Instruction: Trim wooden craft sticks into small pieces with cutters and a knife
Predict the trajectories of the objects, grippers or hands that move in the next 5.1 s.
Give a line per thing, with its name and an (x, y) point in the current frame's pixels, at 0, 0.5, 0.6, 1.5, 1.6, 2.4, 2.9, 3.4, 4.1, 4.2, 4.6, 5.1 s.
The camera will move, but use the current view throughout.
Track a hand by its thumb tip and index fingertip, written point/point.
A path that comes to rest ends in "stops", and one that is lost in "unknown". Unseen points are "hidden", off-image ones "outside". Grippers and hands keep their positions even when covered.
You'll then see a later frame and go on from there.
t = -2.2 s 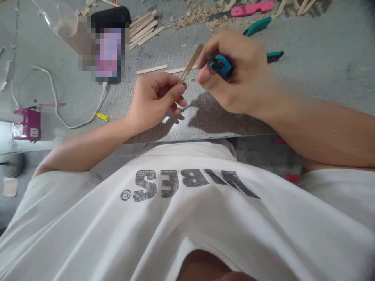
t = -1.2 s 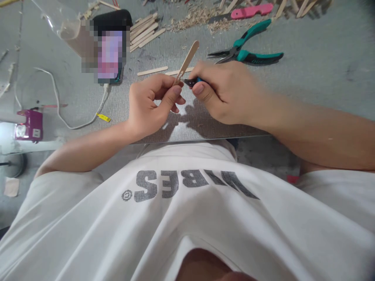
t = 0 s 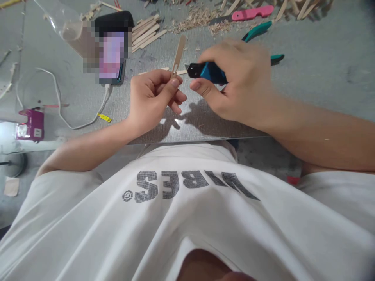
slotted wooden craft stick: (178, 61) (182, 62) (181, 62) (184, 79) (184, 82) (183, 72) (184, 69) (183, 70) (185, 68) (184, 64) (186, 67) (186, 80)
blue and black utility knife: (210, 73) (204, 79) (206, 77) (205, 92) (205, 94) (205, 88) (206, 84) (207, 86) (199, 87) (200, 86) (206, 84) (205, 93)
left hand: (187, 72)/(180, 88) (190, 75)/(180, 93) (189, 75)/(180, 92) (193, 96)/(176, 108) (197, 100)/(179, 111) (184, 87)/(174, 104) (184, 83)/(175, 101) (194, 76)/(173, 103) (184, 82)/(178, 97) (183, 77)/(178, 96) (189, 80)/(178, 99) (197, 87)/(177, 107)
right hand: (190, 84)/(191, 69) (185, 88)/(186, 78) (188, 86)/(187, 75) (193, 100)/(185, 98) (190, 106)/(189, 103) (189, 100)/(185, 89) (189, 99)/(186, 83) (197, 94)/(185, 91) (198, 87)/(192, 101) (199, 87)/(192, 99) (197, 90)/(191, 93) (191, 103)/(191, 104)

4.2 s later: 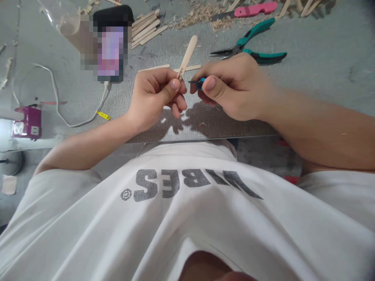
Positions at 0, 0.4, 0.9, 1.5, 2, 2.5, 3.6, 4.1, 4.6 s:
slotted wooden craft stick: (186, 60) (188, 64) (188, 77) (188, 68) (185, 63) (190, 77) (193, 68) (196, 69) (199, 70)
blue and black utility knife: (202, 83) (208, 82) (207, 91) (207, 84) (209, 80) (209, 90) (211, 84) stops
left hand: (184, 74)/(179, 93) (191, 77)/(179, 96) (199, 84)/(178, 104) (198, 74)/(179, 98) (194, 81)/(181, 99) (203, 94)/(180, 110) (197, 79)/(181, 99) (201, 84)/(184, 101) (198, 85)/(188, 100)
right hand: (202, 83)/(193, 97) (199, 87)/(193, 91) (193, 100)/(192, 102) (190, 100)/(185, 86) (194, 95)/(189, 75) (198, 102)/(190, 92) (199, 97)/(191, 88) (201, 98)/(187, 89) (201, 97)/(191, 86)

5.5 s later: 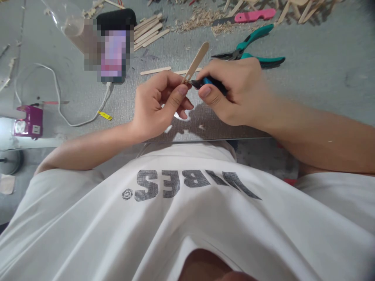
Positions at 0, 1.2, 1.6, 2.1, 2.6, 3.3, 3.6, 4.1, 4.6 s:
slotted wooden craft stick: (195, 65) (202, 81) (203, 84) (206, 91) (211, 110) (207, 77) (202, 70) (205, 75) (206, 81)
blue and black utility knife: (211, 83) (211, 93) (210, 97) (211, 103) (212, 96) (245, 68) (241, 73) (212, 86) (213, 89)
left hand: (191, 81)/(185, 93) (195, 94)/(188, 109) (199, 97)/(187, 114) (202, 107)/(184, 118) (202, 118)/(195, 131) (201, 96)/(194, 96) (198, 87)/(187, 93) (191, 89)/(183, 97) (195, 90)/(184, 99)
right hand: (197, 92)/(194, 90) (201, 107)/(192, 95) (205, 113)/(190, 101) (209, 121)/(193, 108) (209, 114)/(193, 103) (201, 86)/(205, 92) (214, 89)/(209, 86) (210, 97)/(193, 91) (221, 93)/(192, 95)

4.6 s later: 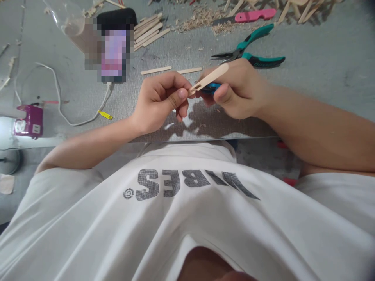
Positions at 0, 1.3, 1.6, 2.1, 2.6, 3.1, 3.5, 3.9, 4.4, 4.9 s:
slotted wooden craft stick: (206, 80) (205, 79) (202, 65) (197, 63) (198, 60) (197, 62) (198, 68) (193, 67) (185, 79) (180, 94)
blue and black utility knife: (213, 88) (218, 83) (215, 74) (210, 78) (211, 73) (209, 77) (206, 82) (211, 83) (205, 87) (202, 94)
left hand: (195, 90)/(184, 98) (195, 74)/(180, 91) (191, 71)/(181, 85) (197, 74)/(178, 85) (196, 73)/(179, 85) (197, 74)/(179, 85) (198, 85)/(173, 94) (197, 86)/(183, 72) (195, 82)/(184, 76) (192, 69)/(179, 83)
right hand: (222, 92)/(192, 95) (217, 94)/(195, 87) (217, 81)/(194, 77) (206, 83)/(189, 79) (212, 78)/(192, 82) (209, 83)/(190, 83) (207, 87)/(187, 88) (202, 87)/(186, 79) (198, 90)/(181, 81) (196, 97)/(183, 94)

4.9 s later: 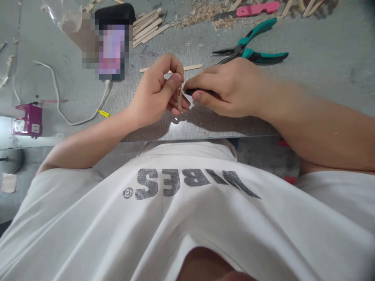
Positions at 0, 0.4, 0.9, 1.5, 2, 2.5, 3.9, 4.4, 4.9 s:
slotted wooden craft stick: (179, 92) (180, 95) (180, 97) (182, 100) (182, 102) (182, 100) (183, 98) (184, 82) (186, 70)
blue and black utility knife: (202, 92) (203, 93) (204, 95) (205, 99) (204, 102) (205, 99) (215, 83) (211, 91) (214, 81)
left hand: (191, 66)/(178, 80) (194, 61)/(177, 83) (199, 67)/(179, 88) (202, 68)/(180, 91) (203, 74)/(182, 94) (203, 67)/(182, 92) (181, 73)/(174, 82) (189, 68)/(180, 78) (192, 80)/(179, 85)
right hand: (196, 94)/(182, 92) (196, 97)/(184, 95) (200, 96)/(186, 101) (200, 105)/(187, 107) (194, 107)/(186, 109) (197, 105)/(187, 109) (205, 92)/(190, 91) (183, 97)/(191, 101) (191, 88)/(196, 94)

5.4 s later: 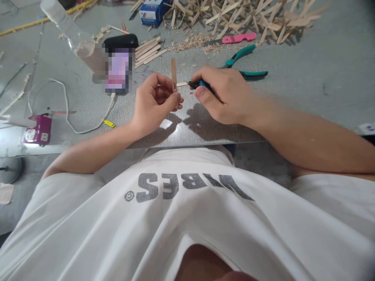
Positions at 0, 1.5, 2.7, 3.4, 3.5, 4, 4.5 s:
slotted wooden craft stick: (174, 80) (179, 92) (178, 90) (192, 82) (192, 83) (194, 85) (194, 90)
blue and black utility knife: (204, 85) (196, 99) (199, 91) (212, 85) (213, 84) (213, 85) (209, 89)
left hand: (179, 91)/(171, 89) (173, 104)/(181, 77) (176, 97)/(176, 79) (186, 98)/(179, 72) (185, 98)/(179, 73) (186, 101)/(182, 75) (188, 106)/(188, 80)
right hand: (190, 92)/(187, 87) (186, 103)/(191, 101) (187, 96)/(191, 95) (180, 99)/(192, 95) (179, 101)/(192, 97) (185, 103)/(190, 99) (189, 107)/(194, 102)

